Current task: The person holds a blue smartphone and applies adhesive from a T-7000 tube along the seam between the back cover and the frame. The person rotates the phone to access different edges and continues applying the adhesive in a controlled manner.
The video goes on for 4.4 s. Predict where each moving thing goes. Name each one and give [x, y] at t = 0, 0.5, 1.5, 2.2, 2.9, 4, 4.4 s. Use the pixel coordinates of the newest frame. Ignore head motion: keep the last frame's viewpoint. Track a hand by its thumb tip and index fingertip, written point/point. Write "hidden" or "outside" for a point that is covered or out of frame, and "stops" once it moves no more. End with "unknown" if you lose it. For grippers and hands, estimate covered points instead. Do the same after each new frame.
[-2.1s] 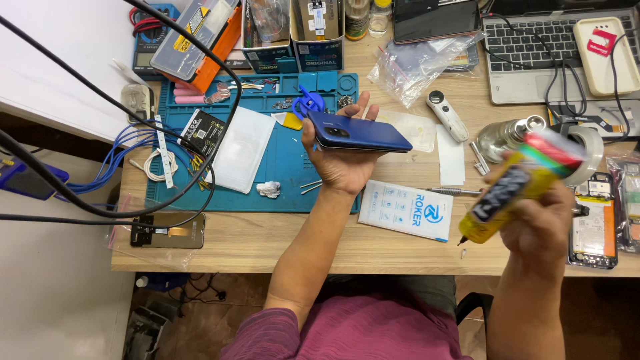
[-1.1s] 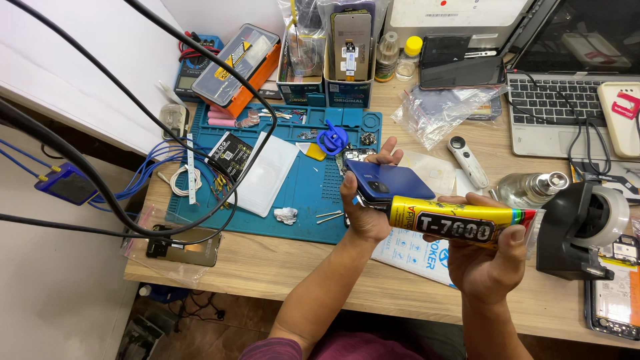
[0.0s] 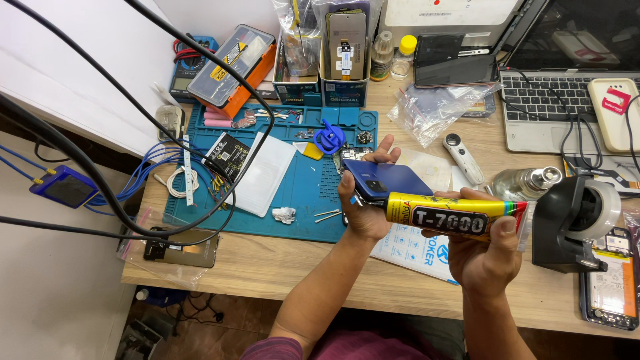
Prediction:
yellow T-7000 adhesive tube: [452, 216] [459, 217] [481, 216] [495, 217] [507, 218] [524, 220] [526, 219]
left hand: [349, 180]/[384, 164] [344, 179]/[384, 168] [343, 179]/[384, 169] [343, 178]/[384, 168] [339, 176]/[384, 167] [334, 170]/[384, 164] [334, 170]/[385, 164]
right hand: [507, 224]/[466, 199] [515, 227]/[468, 198] [525, 227]/[475, 198] [529, 228]/[483, 200] [538, 230]/[492, 203] [549, 230]/[505, 206] [553, 233]/[511, 210]

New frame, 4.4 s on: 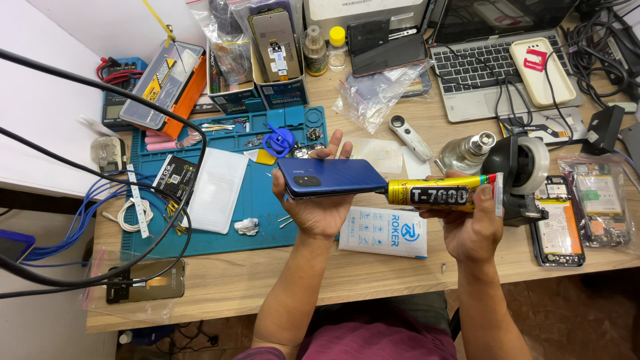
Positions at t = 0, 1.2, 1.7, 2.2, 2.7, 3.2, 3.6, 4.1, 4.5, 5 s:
blue smartphone: [331, 177] [328, 177] [317, 176] [324, 183] [358, 195] [364, 196] [370, 172] [373, 175] [374, 176] [348, 169]
yellow T-7000 adhesive tube: [441, 193] [455, 190] [401, 215] [387, 239] stops
left hand: [275, 175]/[325, 160] [270, 174]/[323, 159] [256, 177]/[312, 158] [264, 179]/[322, 165] [309, 178]/[364, 175] [319, 176]/[375, 160] [324, 199]/[354, 151] [387, 207]/[370, 156] [388, 207]/[371, 155] [341, 176]/[345, 147]
right hand: [491, 195]/[453, 180] [498, 190]/[462, 177] [403, 183]/[401, 201] [417, 179]/[415, 168] [376, 238]/[370, 143] [386, 236]/[368, 147] [394, 224]/[392, 133] [389, 228]/[392, 137] [390, 233]/[393, 136] [421, 168]/[425, 141]

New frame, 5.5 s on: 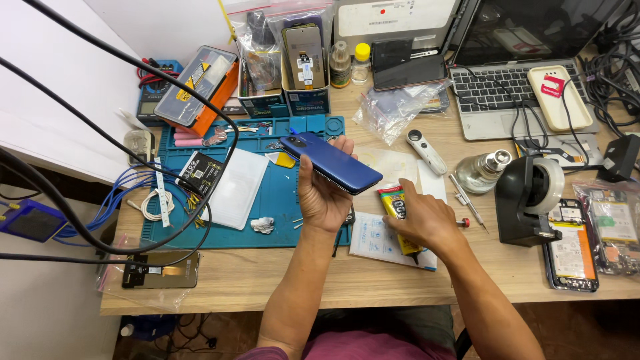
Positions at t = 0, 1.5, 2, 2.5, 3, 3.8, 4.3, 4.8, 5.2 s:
yellow T-7000 adhesive tube: [400, 220] [433, 190] [435, 190] [439, 192] [439, 192] [441, 193] stops
right hand: [390, 224]/[405, 188] [482, 202]/[458, 182] [482, 203]/[457, 184] [484, 205]/[460, 186] stops

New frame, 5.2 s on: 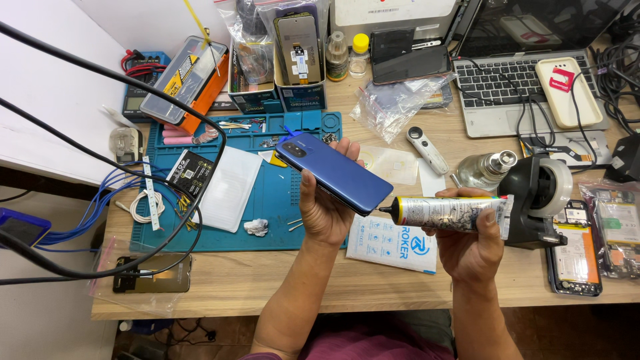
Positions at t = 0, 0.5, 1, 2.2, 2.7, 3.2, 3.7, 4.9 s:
blue smartphone: [334, 173] [334, 173] [334, 173] [334, 174] [334, 173] [333, 174] [334, 174] [332, 190]
yellow T-7000 adhesive tube: [450, 213] [451, 213] [452, 211] [455, 210] [457, 209] [458, 207] [460, 206] [408, 227]
left hand: [306, 176]/[335, 150] [306, 176]/[334, 150] [306, 176]/[334, 149] [305, 177]/[335, 149] [305, 176]/[335, 149] [304, 177]/[336, 150] [303, 177]/[336, 149] [291, 194]/[348, 156]
right hand: [491, 216]/[467, 196] [493, 215]/[468, 195] [493, 215]/[469, 195] [495, 212]/[471, 194] [497, 211]/[472, 192] [497, 210]/[474, 193] [498, 209]/[476, 191] [412, 207]/[416, 199]

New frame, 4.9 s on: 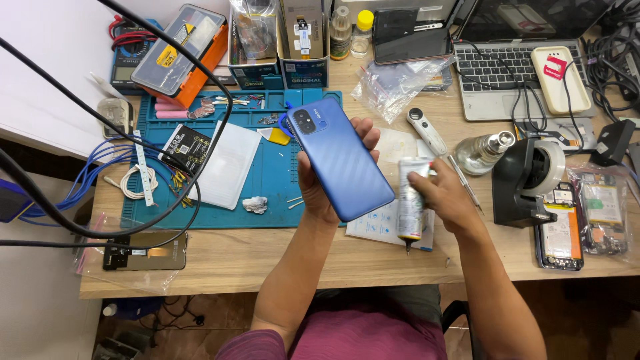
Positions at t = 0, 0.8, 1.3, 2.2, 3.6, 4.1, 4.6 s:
blue smartphone: [341, 158] [378, 162] [384, 193] [394, 194] stops
yellow T-7000 adhesive tube: [411, 200] [449, 229] stops
tiny glue nozzle cap: [448, 262] [448, 262] [448, 262] [432, 248] stops
left hand: [301, 161]/[358, 125] [347, 161]/[390, 139] [364, 189]/[392, 172] [380, 188]/[399, 177] stops
right hand: [414, 181]/[417, 174] [471, 190]/[473, 188] [463, 185]/[465, 181] [447, 258]/[449, 256] stops

